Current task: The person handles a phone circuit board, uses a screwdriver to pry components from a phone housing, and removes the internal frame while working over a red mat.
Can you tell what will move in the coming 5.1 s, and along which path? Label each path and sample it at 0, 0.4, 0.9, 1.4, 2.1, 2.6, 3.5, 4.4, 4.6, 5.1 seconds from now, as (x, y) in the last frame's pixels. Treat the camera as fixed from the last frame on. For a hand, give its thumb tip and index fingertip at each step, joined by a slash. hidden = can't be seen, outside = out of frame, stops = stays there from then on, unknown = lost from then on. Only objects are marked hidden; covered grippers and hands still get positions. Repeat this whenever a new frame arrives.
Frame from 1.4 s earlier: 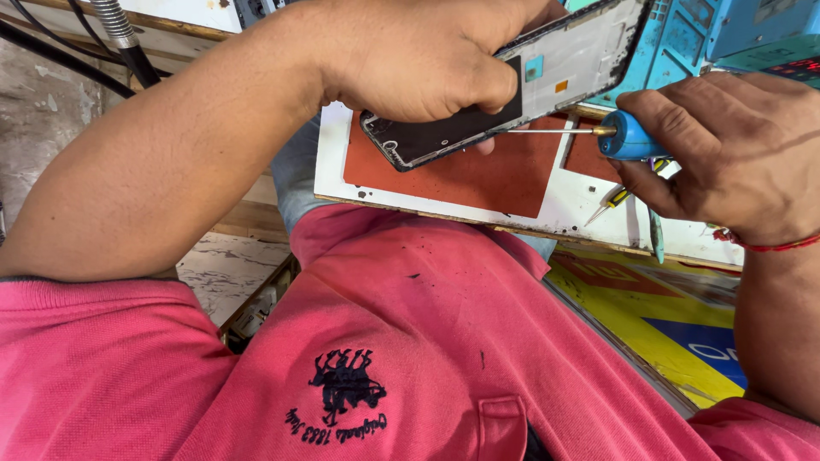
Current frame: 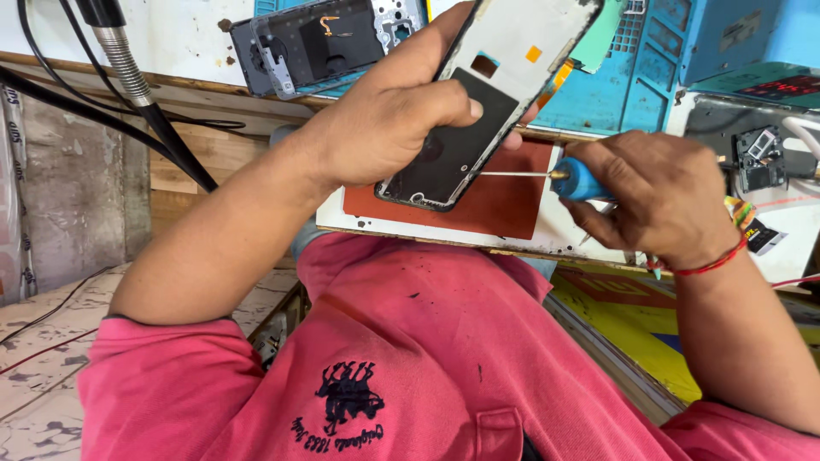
silver and black phone frame: (487, 96) (464, 79) (438, 75) (431, 55) (341, 82) (344, 83) (362, 96) (341, 86) (342, 84) (368, 93)
blue electric screwdriver tool: (577, 178) (569, 176) (543, 201) (575, 184) (514, 206) (513, 200) (518, 210) (537, 220) (541, 221) (523, 225)
left hand: (469, 108)/(519, 2) (441, 100)/outside (419, 93)/(456, 7) (406, 61)/(443, 11) (269, 121)/(376, 57) (267, 119)/(372, 46) (289, 132)/(388, 67) (259, 109)/(340, 37) (261, 100)/(348, 30) (281, 102)/(383, 48)
right hand: (576, 187)/(580, 144) (564, 188)/(572, 144) (545, 214)/(547, 170) (557, 206)/(571, 159) (499, 227)/(506, 192) (498, 219)/(507, 177) (501, 232)/(508, 196) (525, 237)/(537, 200) (528, 237)/(536, 201) (506, 244)/(518, 204)

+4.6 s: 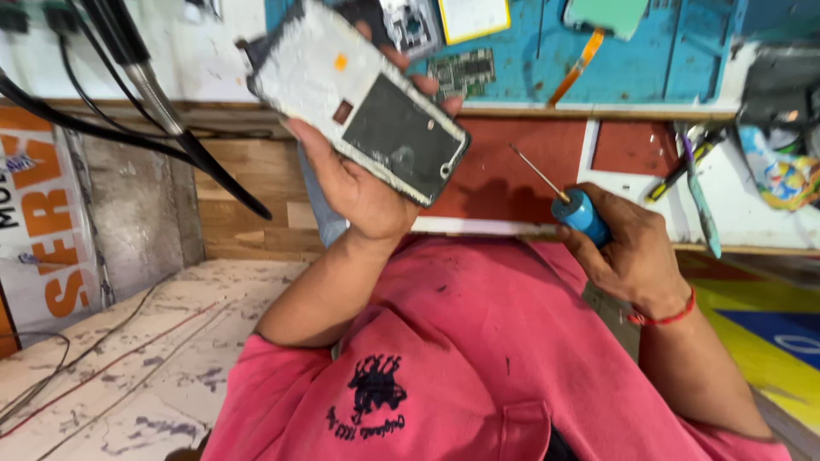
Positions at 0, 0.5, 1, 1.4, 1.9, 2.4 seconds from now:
silver and black phone frame: (359, 100) (384, 108) (376, 102) (514, 188) outside hidden
blue electric screwdriver tool: (577, 213) (556, 219) (540, 223) (600, 204) (685, 218) (685, 218)
left hand: (284, 127)/(360, 45) (302, 128)/(396, 59) (287, 138)/(386, 54) (503, 268)/(521, 114) (542, 265)/(535, 145) (490, 229)/(484, 199)
right hand: (563, 228)/(570, 191) (540, 238)/(550, 196) (528, 239)/(536, 202) (567, 220)/(609, 170) outside unknown

